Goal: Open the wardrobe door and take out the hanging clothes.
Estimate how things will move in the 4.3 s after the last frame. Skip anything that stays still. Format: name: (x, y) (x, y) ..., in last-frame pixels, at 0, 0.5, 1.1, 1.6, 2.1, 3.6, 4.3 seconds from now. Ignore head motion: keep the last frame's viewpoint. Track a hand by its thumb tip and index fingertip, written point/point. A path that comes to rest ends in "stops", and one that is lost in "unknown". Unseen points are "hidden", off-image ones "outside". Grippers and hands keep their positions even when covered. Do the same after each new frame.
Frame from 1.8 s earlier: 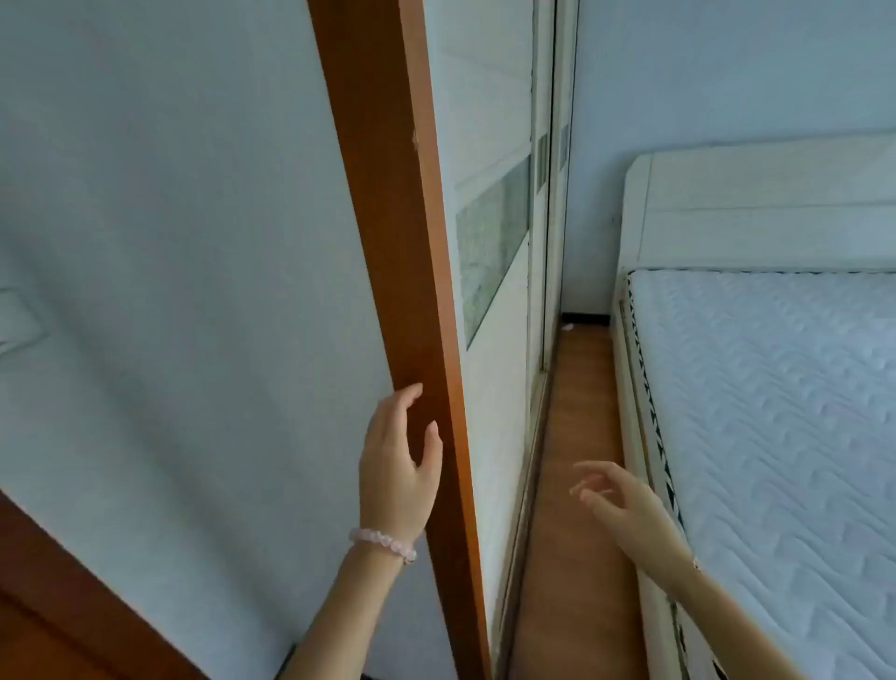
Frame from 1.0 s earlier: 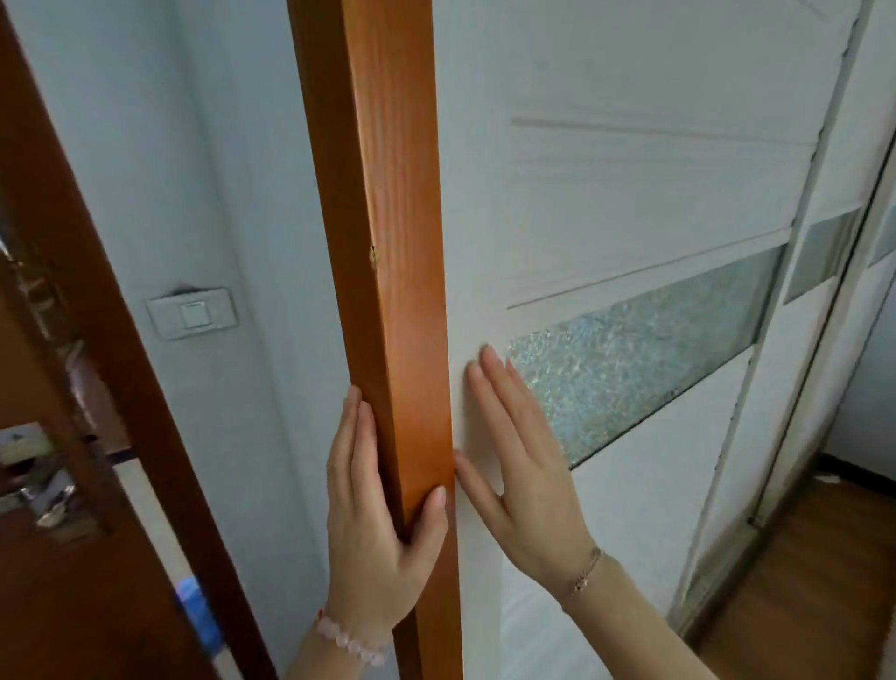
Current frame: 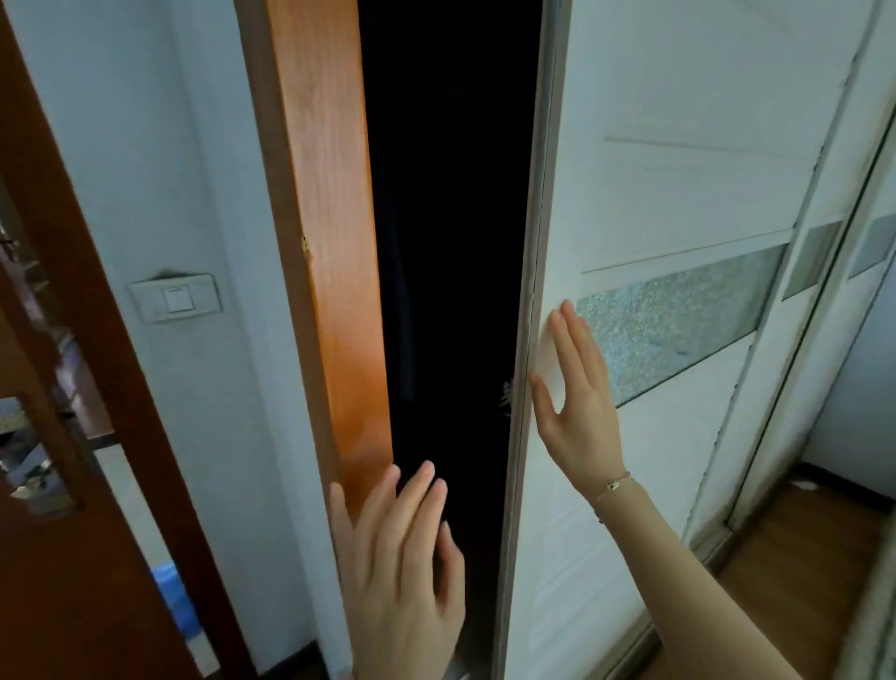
white sliding wardrobe door: (672, 336) (713, 313) (764, 286) (786, 278) (794, 270) (781, 296) (781, 296)
gray cat T-shirt on blue hanger: hidden hidden (583, 285) (583, 285) (583, 285) (575, 237) (582, 272)
black drawstring pants on purple hanger: hidden (553, 241) (553, 241) (553, 241) (553, 241) (523, 222) (529, 217)
left hand: (461, 518)/(446, 471) (619, 414)/(597, 366) (682, 375)/(687, 344) (720, 353)/(711, 335) (734, 336)/(721, 325) (525, 114)/(513, 102) (527, 68)/(518, 71)
right hand: (538, 369)/(556, 312) (625, 330)/(648, 278) (699, 306)/(712, 265) (736, 299)/(755, 250) (750, 280)/(757, 242) (629, 117)/(631, 119) (647, 180)/(645, 177)

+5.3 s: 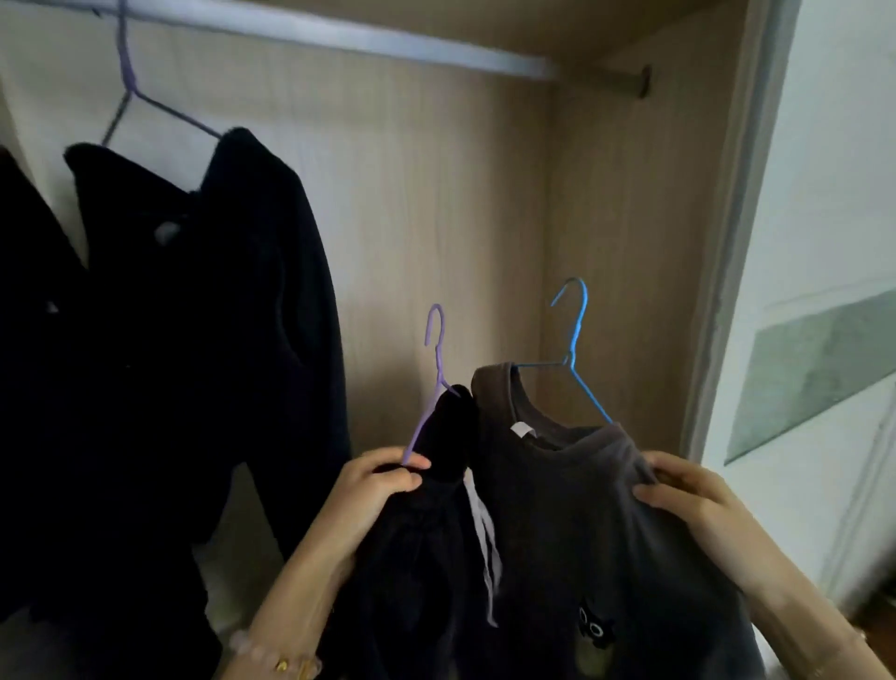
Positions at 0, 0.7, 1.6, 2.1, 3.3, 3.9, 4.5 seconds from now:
gray cat T-shirt on blue hanger: (588, 561) outside hidden hidden hidden hidden hidden
black drawstring pants on purple hanger: (413, 575) outside hidden hidden hidden hidden hidden
left hand: (426, 487)/(435, 472) outside unknown
right hand: (631, 499)/(609, 484) outside unknown

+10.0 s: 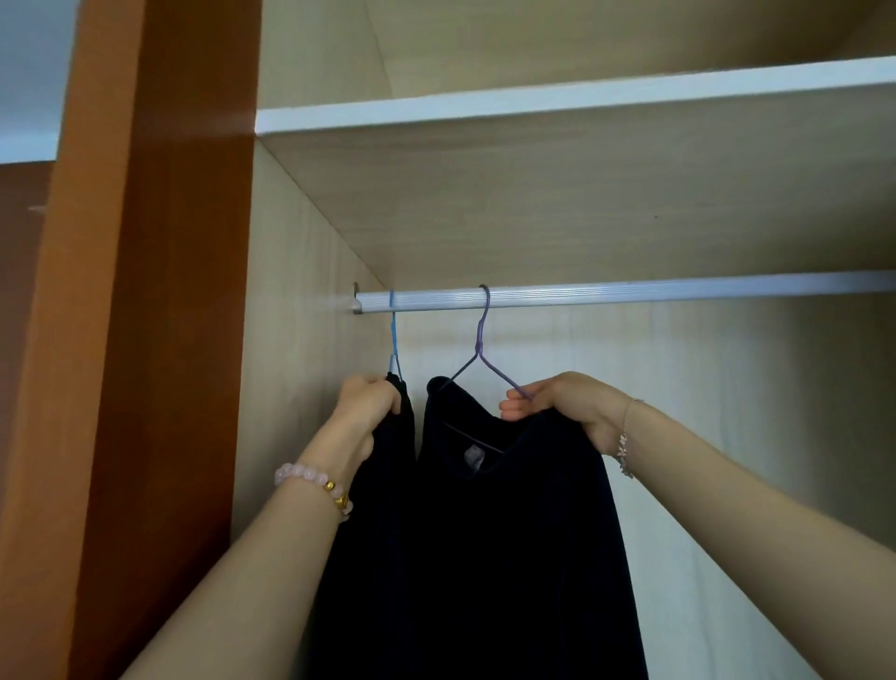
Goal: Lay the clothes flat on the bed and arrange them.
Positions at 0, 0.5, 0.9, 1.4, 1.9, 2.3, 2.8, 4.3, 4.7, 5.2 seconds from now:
navy printed shorts on purple hanger: (518, 554) (544, 523) (546, 542) outside outside hidden hidden hidden hidden hidden
black Li-Ning T-shirt on blue hanger: (367, 554) (381, 521) (385, 569) outside outside outside outside hidden hidden hidden
left hand: (394, 413)/(402, 402) (402, 372)/(405, 359) (406, 435)/(410, 423) outside/(466, 623) outside outside unknown
right hand: (518, 413)/(505, 405) (546, 389)/(530, 380) (545, 384)/(529, 370) (631, 646)/(597, 614) outside unknown

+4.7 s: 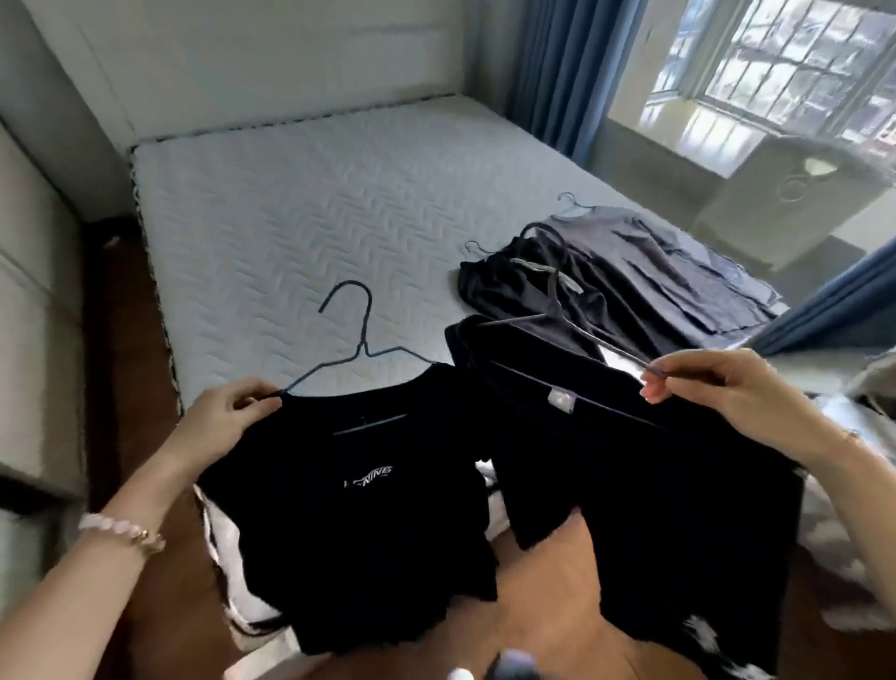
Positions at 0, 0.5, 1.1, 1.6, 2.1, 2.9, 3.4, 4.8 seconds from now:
navy printed shorts on purple hanger: (637, 477) (485, 354) (462, 365) stops
black Li-Ning T-shirt on blue hanger: (357, 512) (340, 420) (353, 442) (353, 442) (334, 449) (331, 428) (317, 429) (331, 453)
left hand: (281, 402)/(290, 406) (251, 325)/(256, 324) (311, 364)/(310, 365) (321, 483)/(334, 469) (230, 416)/(223, 410) (222, 364)/(225, 367) (205, 418)/(207, 418) (298, 578)/(272, 583)
right hand: (660, 381)/(641, 374) (474, 239)/(466, 241) (443, 314)/(434, 314) (454, 395)/(443, 398) (357, 353)/(351, 347) (341, 319)/(343, 317) (320, 352)/(314, 342) (453, 490)/(462, 476)

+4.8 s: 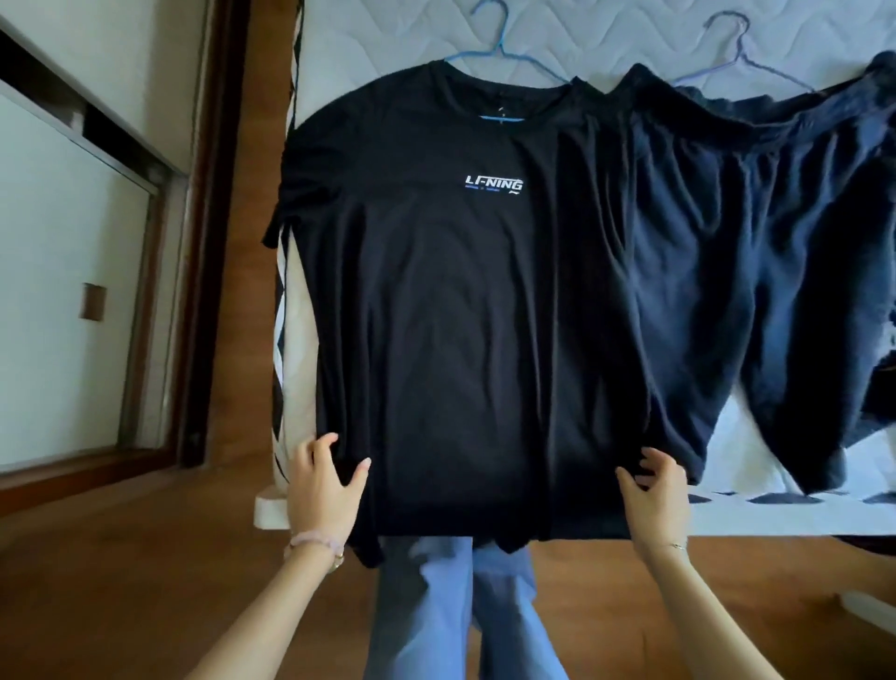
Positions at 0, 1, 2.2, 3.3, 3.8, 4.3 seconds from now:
navy printed shorts on purple hanger: (756, 266) (756, 266) (756, 266) (691, 276) (718, 286) (806, 275)
black Li-Ning T-shirt on blue hanger: (469, 308) (467, 326) (440, 324) stops
left hand: (366, 461)/(335, 441) (267, 510)/(270, 513) (503, 489)/(512, 479) (769, 392)/(785, 413) (802, 423)/(791, 437) (645, 431)/(641, 422)
right hand: (618, 471)/(639, 455) (667, 506)/(673, 505) (790, 506)/(776, 488) outside outside (738, 409)/(729, 408)

